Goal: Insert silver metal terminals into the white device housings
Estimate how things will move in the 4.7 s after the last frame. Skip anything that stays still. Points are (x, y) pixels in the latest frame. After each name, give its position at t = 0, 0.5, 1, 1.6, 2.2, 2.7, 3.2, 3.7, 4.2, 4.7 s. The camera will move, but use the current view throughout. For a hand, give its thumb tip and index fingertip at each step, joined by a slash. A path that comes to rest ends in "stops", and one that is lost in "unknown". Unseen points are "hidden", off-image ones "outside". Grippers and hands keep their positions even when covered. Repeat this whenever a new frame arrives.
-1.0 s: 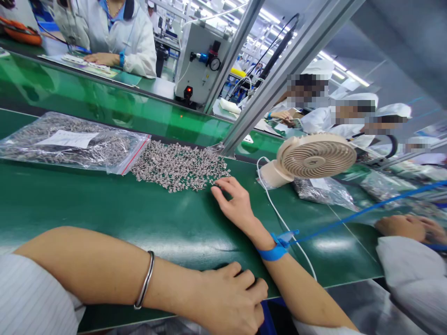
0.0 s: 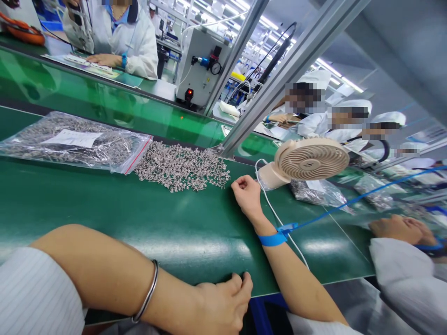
left hand: (216, 320)/(229, 316) (221, 322)/(230, 319) (222, 325)/(229, 320) (220, 324)/(228, 320) (217, 325)/(228, 321) (220, 324)/(227, 320) (230, 321)/(234, 306) (229, 308)/(233, 302) (229, 304)/(236, 299) (228, 305)/(234, 299)
right hand: (234, 184)/(236, 185) (231, 181)/(229, 180) (234, 181)/(235, 179) (237, 177)/(237, 173) (237, 177)/(235, 175) (229, 185)/(228, 187) (233, 181)/(227, 179) (231, 180)/(227, 178) (228, 178)/(231, 182) (229, 177)/(225, 177)

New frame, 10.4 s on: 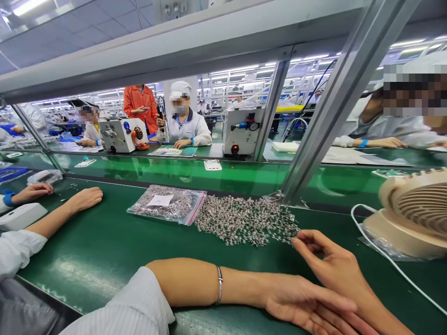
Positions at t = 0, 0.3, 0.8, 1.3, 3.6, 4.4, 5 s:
left hand: (351, 308)/outside (319, 266)/(348, 319) (288, 233)/(309, 268) (291, 238)/(314, 264) (293, 237)/(302, 254) stops
right hand: (294, 237)/(295, 239) (296, 237)/(295, 236) (298, 240)/(293, 232) (295, 243)/(289, 235) (292, 248)/(282, 232) (290, 248)/(290, 250) (287, 246)/(298, 254)

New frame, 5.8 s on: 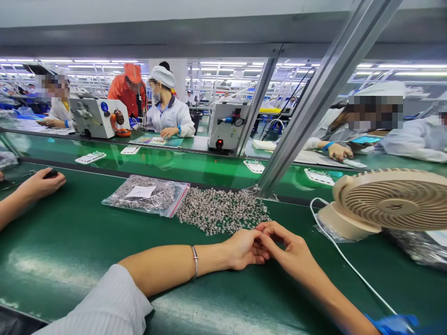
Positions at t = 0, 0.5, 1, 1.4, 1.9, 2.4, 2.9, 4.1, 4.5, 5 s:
left hand: (265, 229)/(269, 241) (262, 229)/(271, 244) (264, 230)/(272, 245) (263, 230)/(273, 246) (261, 230)/(272, 244) (261, 232)/(270, 244) (264, 234)/(272, 246) (261, 236)/(271, 246) stops
right hand: (260, 233)/(265, 244) (260, 232)/(262, 240) (261, 231)/(262, 239) (261, 231)/(261, 235) (261, 234)/(257, 232) (261, 234)/(260, 235) (261, 235)/(260, 235) (261, 236)/(263, 240) (264, 236)/(267, 242) (264, 235)/(267, 241)

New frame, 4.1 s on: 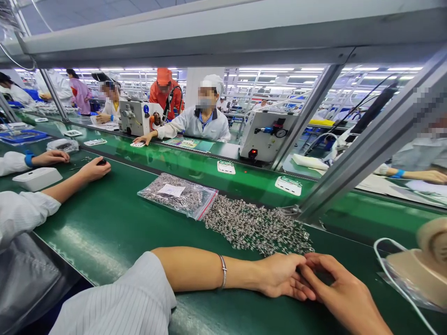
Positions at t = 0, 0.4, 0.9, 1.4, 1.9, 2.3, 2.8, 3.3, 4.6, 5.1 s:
left hand: (301, 264)/(315, 279) (300, 266)/(314, 279) (301, 266)/(314, 278) (302, 268)/(317, 282) (308, 266)/(321, 283) (313, 256)/(322, 281) (308, 263)/(320, 280) (305, 261)/(322, 280) (315, 269)/(319, 282) (301, 261)/(318, 278)

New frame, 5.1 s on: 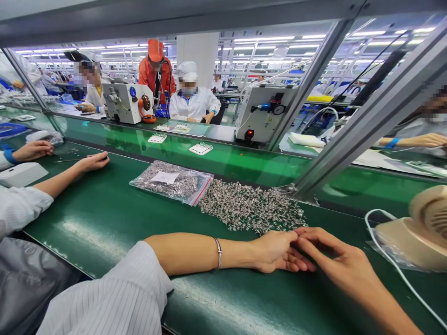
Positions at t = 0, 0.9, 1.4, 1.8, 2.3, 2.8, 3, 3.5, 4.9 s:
left hand: (294, 237)/(310, 252) (293, 239)/(303, 249) (297, 235)/(303, 248) (299, 231)/(314, 251) (298, 233)/(316, 251) (297, 245)/(309, 251) (298, 246)/(307, 250) (297, 238)/(308, 248) (290, 227)/(311, 244)
right hand: (295, 241)/(296, 242) (299, 236)/(297, 235) (304, 234)/(304, 236) (293, 241)/(292, 237) (292, 243)/(297, 243) (294, 242)/(299, 249) (292, 244)/(298, 250) (288, 246)/(292, 246) (293, 245)/(292, 250)

